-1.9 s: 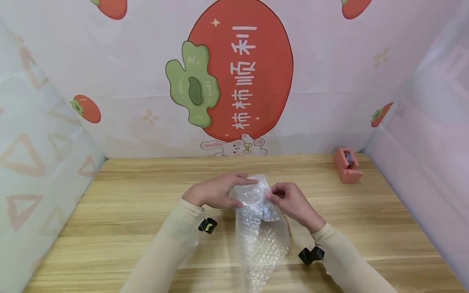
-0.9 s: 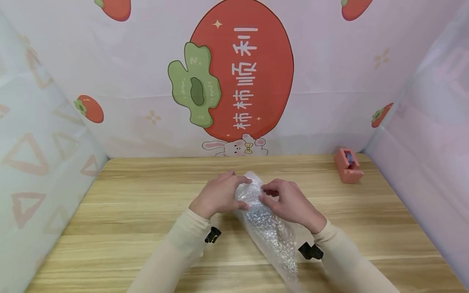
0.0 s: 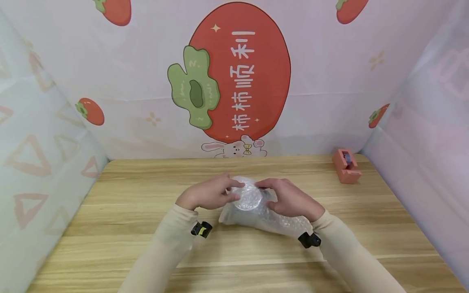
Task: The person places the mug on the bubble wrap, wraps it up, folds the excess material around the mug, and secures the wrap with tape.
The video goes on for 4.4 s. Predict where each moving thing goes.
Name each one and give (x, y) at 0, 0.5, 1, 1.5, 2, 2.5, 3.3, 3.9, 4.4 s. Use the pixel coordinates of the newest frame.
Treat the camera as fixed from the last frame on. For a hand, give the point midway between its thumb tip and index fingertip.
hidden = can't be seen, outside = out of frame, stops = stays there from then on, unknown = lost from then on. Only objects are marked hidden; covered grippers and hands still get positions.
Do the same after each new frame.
mug wrapped in bubble wrap: (252, 207) (253, 207) (252, 207) (254, 206) (258, 206) stops
left hand: (237, 195) (243, 195) (246, 202) stops
right hand: (258, 195) (254, 199) (255, 199) (260, 198) (273, 197) (286, 200) (268, 190) (271, 203) (267, 203)

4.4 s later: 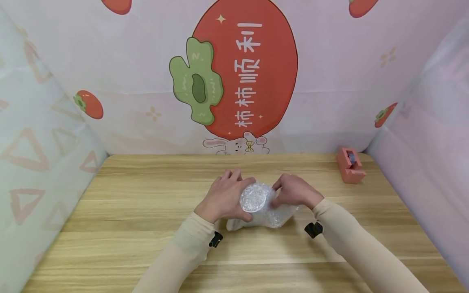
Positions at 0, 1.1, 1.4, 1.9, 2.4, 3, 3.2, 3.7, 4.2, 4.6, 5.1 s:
left hand: (252, 201) (253, 200) (253, 200) (252, 186) (250, 188) (253, 191) stops
right hand: (269, 202) (269, 193) (267, 196) (267, 191) (278, 186) (270, 183) stops

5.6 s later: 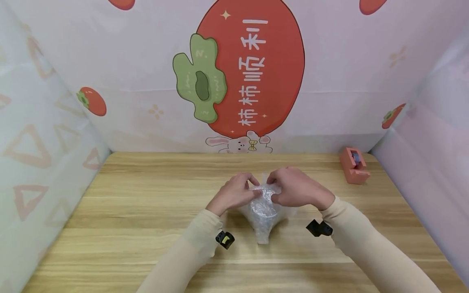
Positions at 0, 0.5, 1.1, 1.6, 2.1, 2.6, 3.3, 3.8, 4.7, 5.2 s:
left hand: (257, 190) (256, 191) (256, 191) (255, 191) (256, 191) (257, 191) (261, 201) stops
right hand: (268, 193) (273, 200) (270, 200) (267, 208) (267, 214) (269, 216) (271, 210) (271, 211) (272, 206) (271, 207)

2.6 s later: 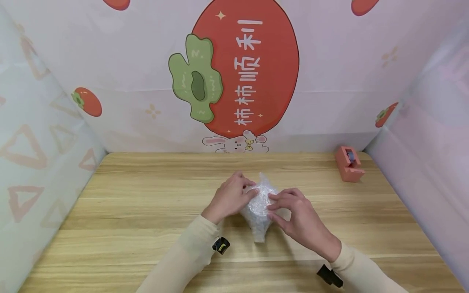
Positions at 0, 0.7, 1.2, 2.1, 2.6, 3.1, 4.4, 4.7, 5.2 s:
mug wrapped in bubble wrap: (259, 208) (261, 206) (262, 206) (265, 207) (266, 208) (266, 208) (261, 201) stops
left hand: (254, 190) (258, 200) (258, 201) (259, 201) (257, 203) (260, 202) (257, 195) stops
right hand: (265, 214) (267, 209) (268, 209) (268, 204) (268, 205) (268, 205) (264, 196) (262, 193) (277, 184)

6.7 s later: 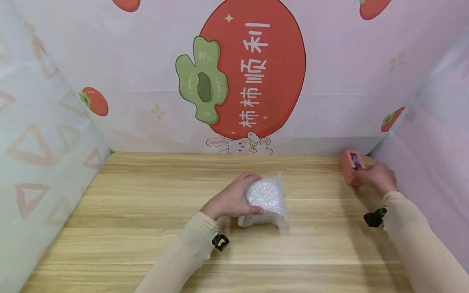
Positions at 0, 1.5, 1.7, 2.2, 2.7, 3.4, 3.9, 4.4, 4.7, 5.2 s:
right hand: (356, 173) (359, 171) (359, 171) (358, 173) (363, 175) (364, 176) (366, 181) (361, 182) (362, 183) (363, 185)

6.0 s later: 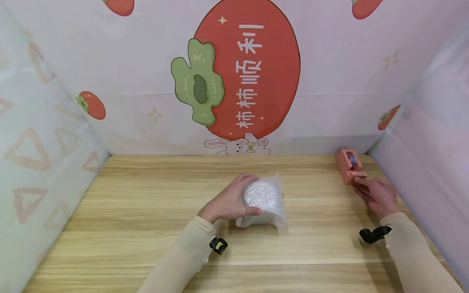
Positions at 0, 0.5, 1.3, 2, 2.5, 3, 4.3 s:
strip of clear tape: hidden hidden (357, 180) (354, 186) (337, 188) (324, 191) (288, 185)
right hand: (359, 182) (358, 176) (356, 176) (352, 180) (341, 191) (327, 194) (291, 189)

